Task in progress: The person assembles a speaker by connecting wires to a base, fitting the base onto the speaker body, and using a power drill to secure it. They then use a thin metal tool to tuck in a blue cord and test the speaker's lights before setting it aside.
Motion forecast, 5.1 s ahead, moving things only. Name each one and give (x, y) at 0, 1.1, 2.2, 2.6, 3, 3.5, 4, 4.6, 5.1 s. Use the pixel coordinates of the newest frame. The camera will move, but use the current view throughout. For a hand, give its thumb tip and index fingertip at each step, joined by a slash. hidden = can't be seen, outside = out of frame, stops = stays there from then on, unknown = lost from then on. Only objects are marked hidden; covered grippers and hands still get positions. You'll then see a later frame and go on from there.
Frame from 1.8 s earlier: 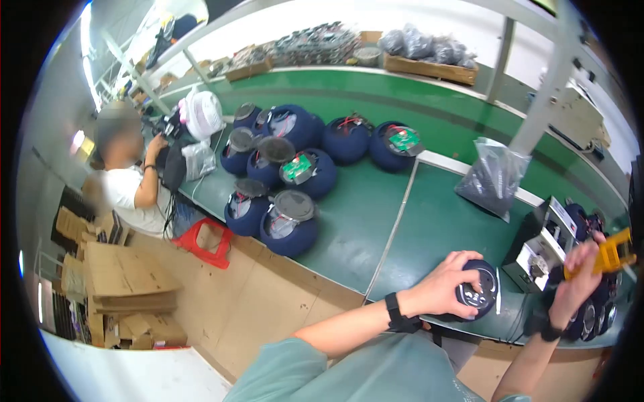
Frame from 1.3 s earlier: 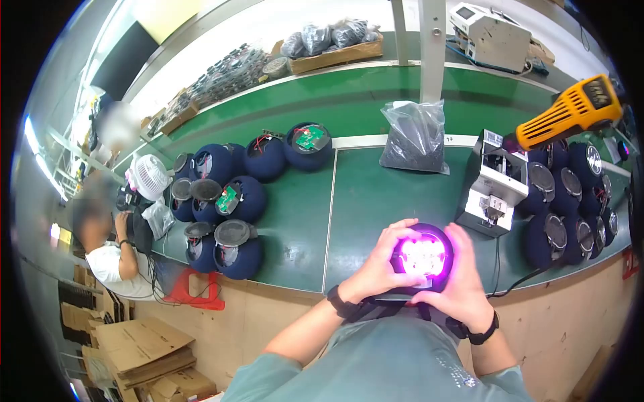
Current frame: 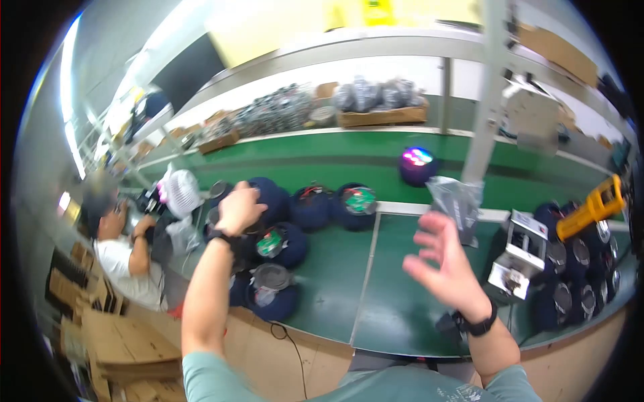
navy round speaker: (264, 201) (431, 322) (425, 329) (411, 338) (413, 332) (428, 317) (426, 312) (430, 314) (424, 318)
dark translucent round speaker base: hidden (460, 315) (445, 315) (454, 311) (438, 324) (461, 317) (451, 323) (454, 314) (449, 314)
left hand: (264, 210)/(254, 201) (432, 353)/(430, 297) (436, 315)/(445, 286) (439, 309)/(437, 271) (440, 315)/(450, 263) (427, 305)/(436, 295) (432, 326)/(437, 318) (410, 310)/(422, 307) (413, 330)/(422, 323)
right hand: (403, 266)/(426, 218) (453, 314)/(451, 284) (440, 347)/(457, 309) (449, 332)/(467, 301) (438, 346)/(442, 308) (468, 333)/(464, 293) (455, 352)/(465, 301) (460, 330)/(468, 288) (451, 342)/(463, 292)

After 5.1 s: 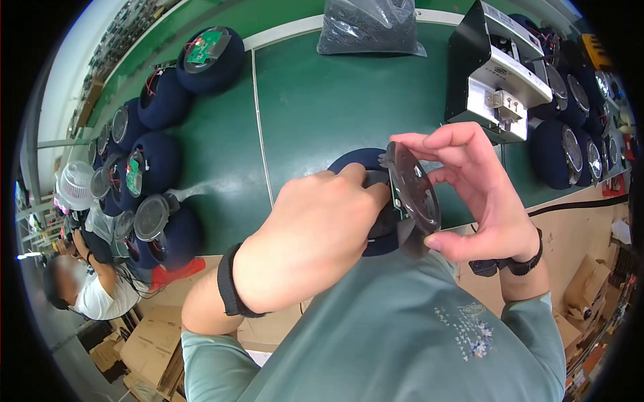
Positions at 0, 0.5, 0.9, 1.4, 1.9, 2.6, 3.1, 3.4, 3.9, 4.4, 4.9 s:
navy round speaker: (368, 196) (374, 202) (369, 205) (373, 201) (370, 206) (354, 202) (350, 201) (350, 201) (355, 199) (361, 198) (370, 196)
dark translucent round speaker base: (414, 191) (421, 198) (414, 206) (415, 193) (418, 199) (385, 218) (381, 217) (376, 217) (379, 212) stops
blue cord loop: hidden hidden hidden hidden hidden (344, 215) (338, 215) (328, 221) (325, 216) (336, 217) (337, 219)
left hand: (353, 227)/(365, 207) (342, 212)/(351, 203) (346, 215)/(367, 207) (361, 223)/(368, 208) (339, 214)/(361, 209) (339, 228)/(332, 205) (329, 228)/(331, 201) (331, 229)/(328, 203) (343, 237)/(329, 189) (379, 255)/(364, 172) (383, 257)/(374, 172)
right hand: (430, 249)/(432, 140) (432, 256)/(439, 144) (427, 265)/(436, 163) (423, 254)/(433, 152) (431, 261)/(434, 155) (408, 260)/(369, 207) (410, 259)/(362, 206) (403, 260)/(355, 208) (401, 261)/(358, 212) (393, 260)/(363, 197) (394, 253)/(385, 167)

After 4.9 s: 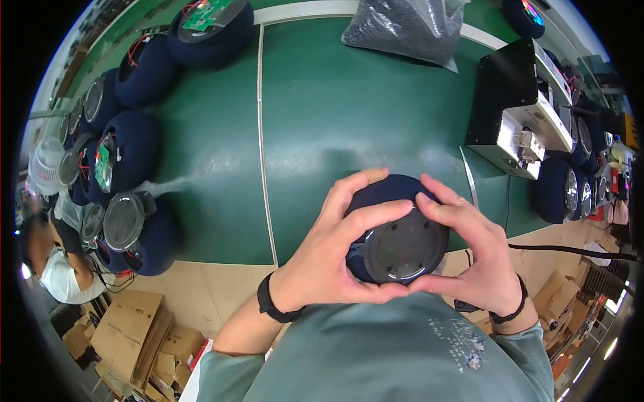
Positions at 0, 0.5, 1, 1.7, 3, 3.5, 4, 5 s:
navy round speaker: (396, 227) (401, 226) (440, 225) (442, 225) (437, 220) stops
dark translucent round speaker base: (404, 244) (407, 243) (441, 238) stops
yellow electric screwdriver: hidden hidden hidden hidden (614, 228) (614, 261) hidden (609, 268)
left hand: (398, 289)/(413, 208) (402, 291)/(416, 206) (430, 281)/(450, 206) (432, 280)/(447, 202) (430, 278)/(450, 203) (429, 277)/(447, 202) (431, 278)/(452, 202) (430, 274)/(446, 201)

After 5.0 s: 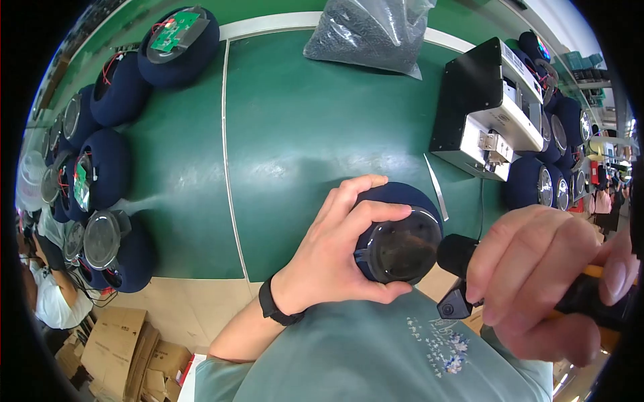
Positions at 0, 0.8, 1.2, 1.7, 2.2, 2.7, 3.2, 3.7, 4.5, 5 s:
navy round speaker: (396, 231) (397, 234) (408, 241) (398, 235) (400, 242) (396, 236) (397, 233) (395, 231) (397, 229) (399, 225)
dark translucent round speaker base: (404, 246) (404, 246) (408, 240) (395, 192) (402, 206) (405, 205) (406, 205) (399, 193) (395, 239) (397, 233)
yellow electric screwdriver: (569, 286) (546, 342) (628, 169) (620, 135) (620, 135) (620, 135) (620, 135) (620, 135) (626, 226) (611, 188)
thin metal tweezers: (437, 187) (437, 187) (437, 187) (424, 188) (462, 268) (426, 237) (451, 257) (443, 229) (433, 201) (433, 201)
left hand: (396, 282)/(405, 211) (394, 286)/(403, 211) (385, 286)/(439, 232) (396, 269)/(404, 180) (394, 291)/(420, 191) (384, 289)/(420, 202) (384, 283)/(423, 200) (386, 284)/(416, 190) (398, 274)/(406, 210) (400, 272)/(396, 193)
right hand: (505, 359)/(541, 326) (575, 361)/(598, 275) (612, 160)/(604, 138) (438, 203)/(440, 193) (434, 256)/(447, 257) (426, 255)/(430, 253) (431, 257)/(435, 249) (491, 206)/(489, 193) unknown

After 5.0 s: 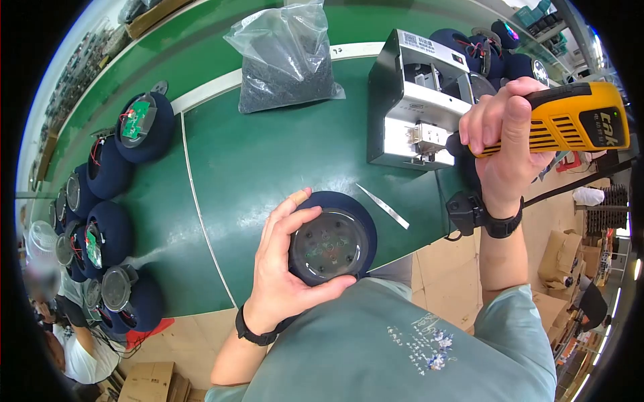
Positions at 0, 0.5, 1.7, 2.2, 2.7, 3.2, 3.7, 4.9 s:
navy round speaker: (331, 237) (330, 235) (315, 240) (328, 240) (332, 238) (322, 238) (313, 240) (328, 236)
yellow electric screwdriver: (551, 121) (543, 108) (454, 315) (565, 61) (551, 112) (511, 269) (413, 329) (547, 116)
left hand: (349, 280)/(317, 211) (348, 279)/(317, 210) (343, 278)/(321, 219) (347, 278)/(322, 218) (346, 279)/(318, 217) (344, 274)/(319, 218) (344, 276)/(316, 214) (351, 272)/(333, 244)
right hand: (515, 97)/(509, 81) (492, 86)/(494, 80) (432, 364)/(547, 325) (550, 23)/(531, 36) (510, 85)/(505, 73) (581, 282)/(558, 201) outside/(441, 328) (506, 90)/(507, 81)

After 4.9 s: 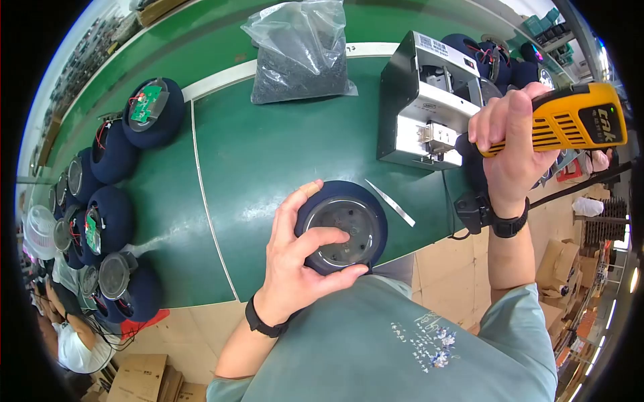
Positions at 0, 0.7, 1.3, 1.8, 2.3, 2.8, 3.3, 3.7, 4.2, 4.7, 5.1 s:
navy round speaker: (340, 227) (329, 229) (326, 231) (319, 235) (319, 235) (319, 235) (335, 230) (332, 228) (325, 233) stops
yellow electric screwdriver: (553, 121) (458, 326) (476, 292) (528, 283) (539, 327) (534, 328) (473, 301) (423, 324) (513, 250) (556, 24) (556, 24)
left hand: (358, 266)/(343, 237) (346, 264)/(341, 236) (353, 268)/(340, 234) (335, 270)/(332, 258) (281, 278)/(299, 262) (314, 305)/(324, 228) (354, 265)/(334, 201) (352, 263)/(325, 197) (353, 270)/(309, 195) (295, 263)/(294, 240) (290, 265)/(290, 256)
right hand: (517, 94)/(518, 86) outside/(500, 329) outside/(481, 299) (588, 349)/(603, 283) unknown

